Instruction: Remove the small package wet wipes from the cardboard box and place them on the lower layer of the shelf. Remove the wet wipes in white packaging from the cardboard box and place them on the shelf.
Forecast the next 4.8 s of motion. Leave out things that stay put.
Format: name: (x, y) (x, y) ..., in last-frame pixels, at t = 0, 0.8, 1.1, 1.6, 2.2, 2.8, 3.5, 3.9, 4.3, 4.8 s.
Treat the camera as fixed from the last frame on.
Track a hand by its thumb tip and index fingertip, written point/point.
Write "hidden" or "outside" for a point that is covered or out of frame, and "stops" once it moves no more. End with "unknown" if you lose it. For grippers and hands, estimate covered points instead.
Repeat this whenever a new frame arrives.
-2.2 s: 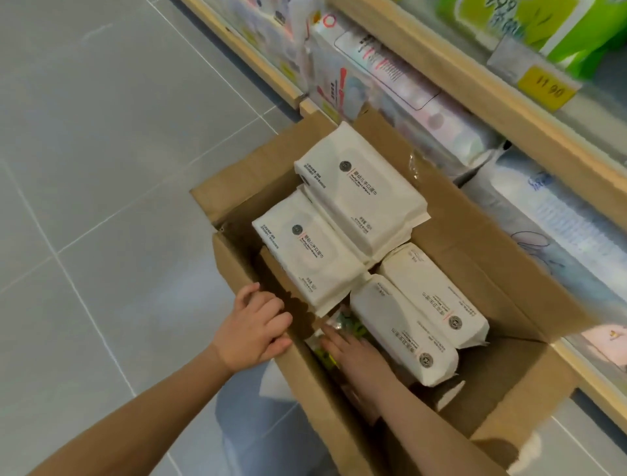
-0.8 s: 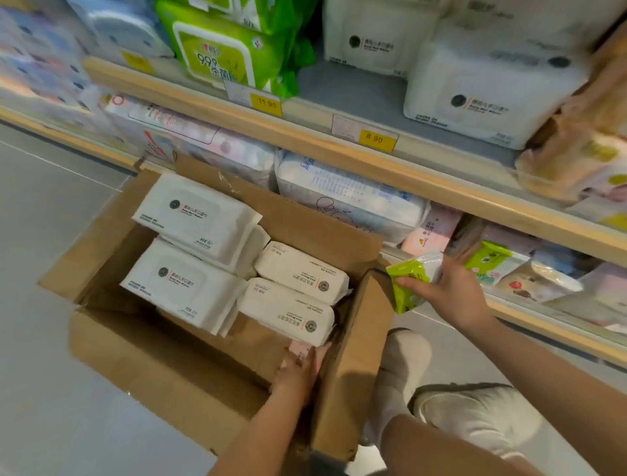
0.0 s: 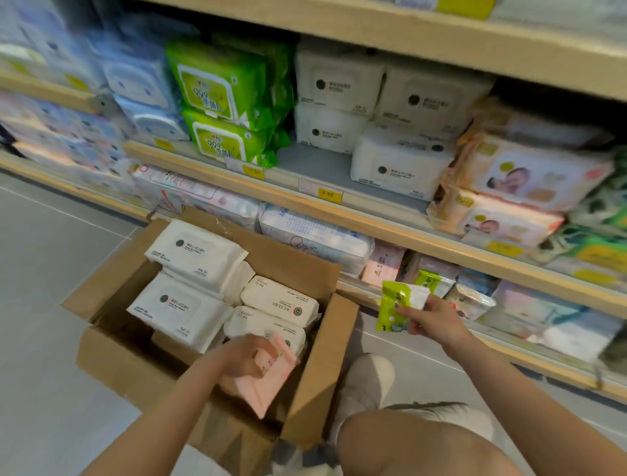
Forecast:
small green and white wipes packet: (402, 304) (438, 286) stops
small pink wipes packet: (267, 375) (391, 278) (397, 278) (397, 283) (405, 287) (383, 268) stops
left hand: (264, 373)/(279, 353) (364, 290)/(385, 280) (376, 291)/(387, 280) (379, 295)/(388, 286) (385, 299)/(390, 289) (347, 292)/(344, 278) (352, 288)/(347, 278) (321, 276)/(318, 266) (185, 313)/(178, 294) (149, 338)/(157, 340)
right hand: (399, 311)/(406, 310) (448, 286)/(451, 295) (444, 293)/(445, 300) (439, 309)/(443, 302) (412, 298)/(411, 291) (398, 271)/(399, 274) (383, 282)/(399, 275) (377, 266)/(387, 256) (256, 262)/(267, 242) (189, 280)/(214, 232)

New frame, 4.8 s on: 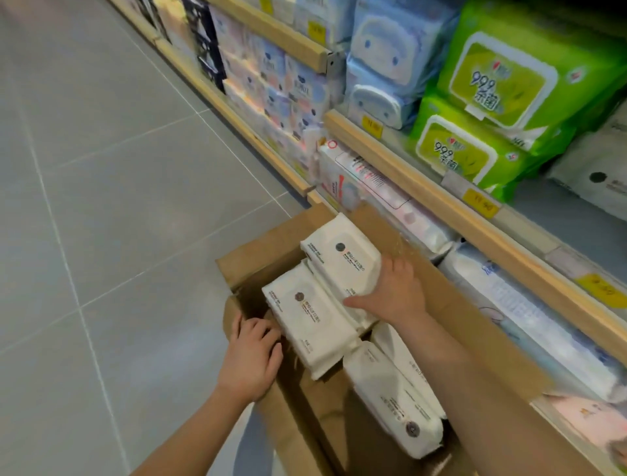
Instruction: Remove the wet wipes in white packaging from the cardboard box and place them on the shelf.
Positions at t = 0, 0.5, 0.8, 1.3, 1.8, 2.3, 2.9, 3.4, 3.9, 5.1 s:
white wet wipes pack: (345, 260) (373, 285) (412, 314) (418, 323) (509, 334) outside outside outside outside outside
white wet wipes pack: (309, 316) (310, 317) (307, 312) (305, 311) (303, 302) (467, 249) (520, 240) (512, 239) (562, 259) outside
left hand: (280, 341)/(282, 342) (313, 345)/(289, 306) (354, 346)/(335, 295) (349, 316)/(299, 287) (336, 312)/(294, 275) (538, 259)/(456, 195) (605, 253)/(520, 192) (595, 258)/(518, 194) outside/(549, 212) (527, 121)/(589, 44)
right hand: (341, 299)/(385, 250) (368, 337)/(407, 277) (416, 370)/(446, 299) (428, 384)/(452, 305) (545, 443)/(585, 336) outside outside outside outside outside

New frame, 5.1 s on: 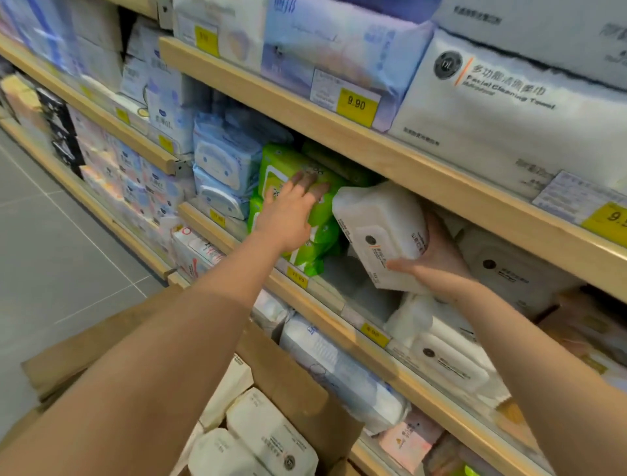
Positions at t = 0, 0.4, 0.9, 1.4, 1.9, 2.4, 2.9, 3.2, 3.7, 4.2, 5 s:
white wet wipes pack: (384, 236) (392, 244) (370, 259) (369, 265) (364, 262) (378, 259) stops
white wet wipes pack: (223, 457) (223, 457) (223, 457) (223, 457) (223, 457) (223, 457) outside outside (276, 405) (288, 412) (345, 403)
white wet wipes pack: (227, 388) (227, 388) (227, 388) (227, 388) (227, 388) (227, 388) (227, 388) (227, 388) (195, 363) (204, 367) (196, 396)
left hand: (305, 221)/(325, 179) (323, 225)/(326, 181) (312, 206)/(327, 179) (315, 214)/(324, 182) (305, 205)/(305, 164) (116, 458)/(120, 441) outside outside (204, 425)/(229, 355) (193, 376)/(229, 339) (207, 414)/(243, 340)
right hand: (384, 263)/(413, 212) (387, 273)/(413, 215) (390, 292)/(388, 227) (378, 268)/(382, 239) (358, 267)/(366, 237) (228, 429)/(245, 381) outside/(234, 442) outside/(240, 437) (275, 437)/(291, 364) (285, 441)/(295, 375) (349, 424)/(350, 336)

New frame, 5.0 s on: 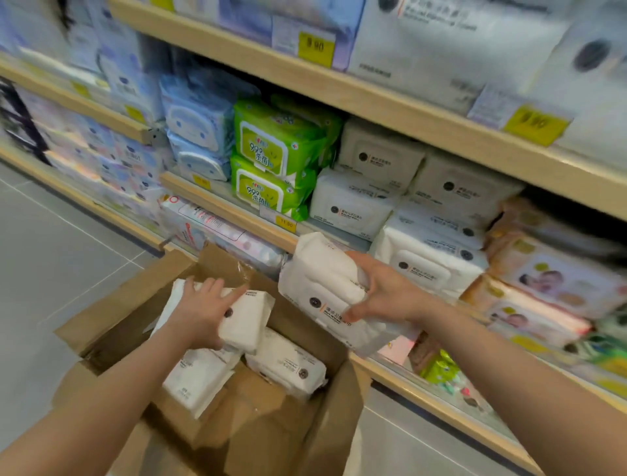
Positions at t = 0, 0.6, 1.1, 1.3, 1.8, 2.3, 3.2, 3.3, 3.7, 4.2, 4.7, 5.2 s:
white wet wipes pack: (338, 292) (335, 195) (341, 210) (334, 208) (335, 212) (338, 214) stops
white wet wipes pack: (220, 314) (232, 234) (231, 243) (240, 242) (241, 242) (252, 243) (436, 310) (442, 307) (436, 299) (435, 305) (445, 261) (443, 205)
left hand: (229, 340)/(248, 279) (248, 264)/(252, 201) (248, 268)/(249, 208) (253, 267)/(255, 208) (251, 269)/(257, 208) (262, 269)/(271, 209) (428, 312)/(424, 254) (431, 306)/(422, 266) (426, 288)/(408, 279) (456, 310)/(425, 278) (427, 266)/(401, 180) (438, 218)/(407, 170)
right hand: (344, 316)/(337, 255) (348, 222)/(347, 163) (344, 222)/(349, 178) (321, 221)/(332, 169) (323, 224)/(324, 177) (318, 213)/(332, 176) (483, 327)/(482, 284) (492, 325)/(488, 282) (478, 291)/(483, 256) (460, 326)/(466, 279) (451, 301)/(467, 233) (474, 226)/(478, 191)

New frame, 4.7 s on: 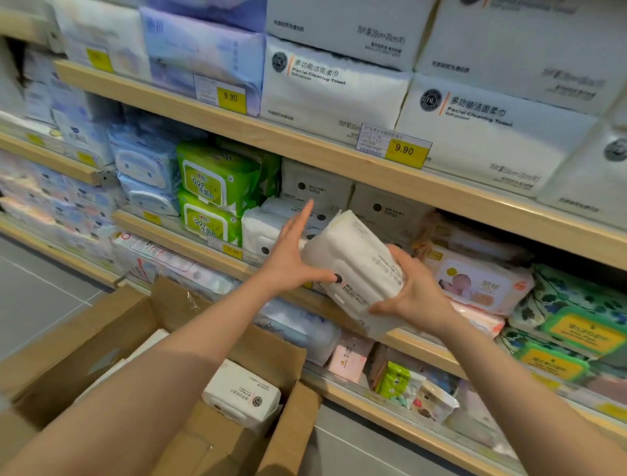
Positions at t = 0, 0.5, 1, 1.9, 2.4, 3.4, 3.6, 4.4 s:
white wet wipes pack: (357, 272) (362, 224) (368, 216) (372, 214) (387, 215) hidden hidden hidden
white wet wipes pack: (241, 395) (241, 395) (241, 395) (241, 395) (241, 395) (228, 385) (227, 392) (223, 384)
white wet wipes pack: (145, 404) (145, 404) (145, 404) (145, 404) (145, 404) (127, 392) (129, 396) (122, 404)
left hand: (340, 277)/(315, 203) (357, 235)/(330, 195) (389, 248)/(387, 191) (346, 228)/(324, 202) (357, 230)/(343, 206) (167, 401)/(120, 380) (171, 403)/(127, 378) (153, 407)/(101, 385)
right hand: (363, 307)/(376, 245) (388, 240)/(389, 210) (450, 290)/(476, 287) (392, 235)/(404, 227) (390, 250)/(393, 255) (225, 397)/(237, 358) (219, 417)/(233, 363) (219, 398)/(229, 344)

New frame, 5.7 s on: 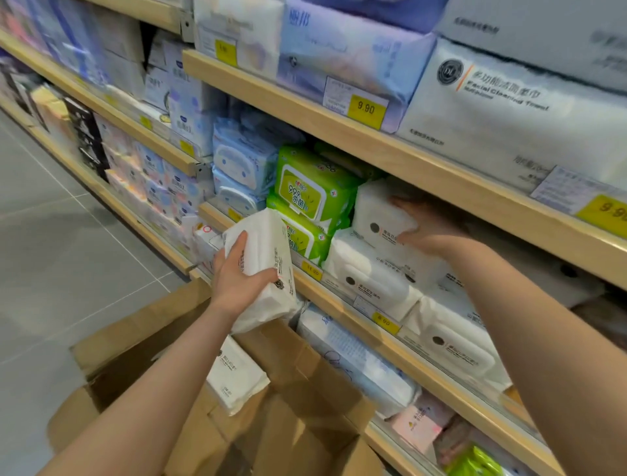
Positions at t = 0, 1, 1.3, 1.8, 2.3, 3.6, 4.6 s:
white wet wipes pack: (261, 267) (286, 299) (347, 372) (525, 450) (574, 318) hidden hidden
white wet wipes pack: (235, 373) (235, 373) (235, 373) (235, 373) (235, 373) (235, 373) (214, 375)
left hand: (277, 269)/(242, 231) (302, 308)/(273, 259) (358, 376)/(319, 294) (426, 384)/(431, 324) (496, 299)/(470, 255) (151, 379)/(138, 337) (154, 388)/(143, 351)
right hand: (395, 234)/(393, 192) (372, 272)/(388, 229) (330, 341)/(361, 303) (476, 407)/(446, 332) (555, 326)/(557, 284) (237, 372)/(244, 336) (228, 411)/(238, 349)

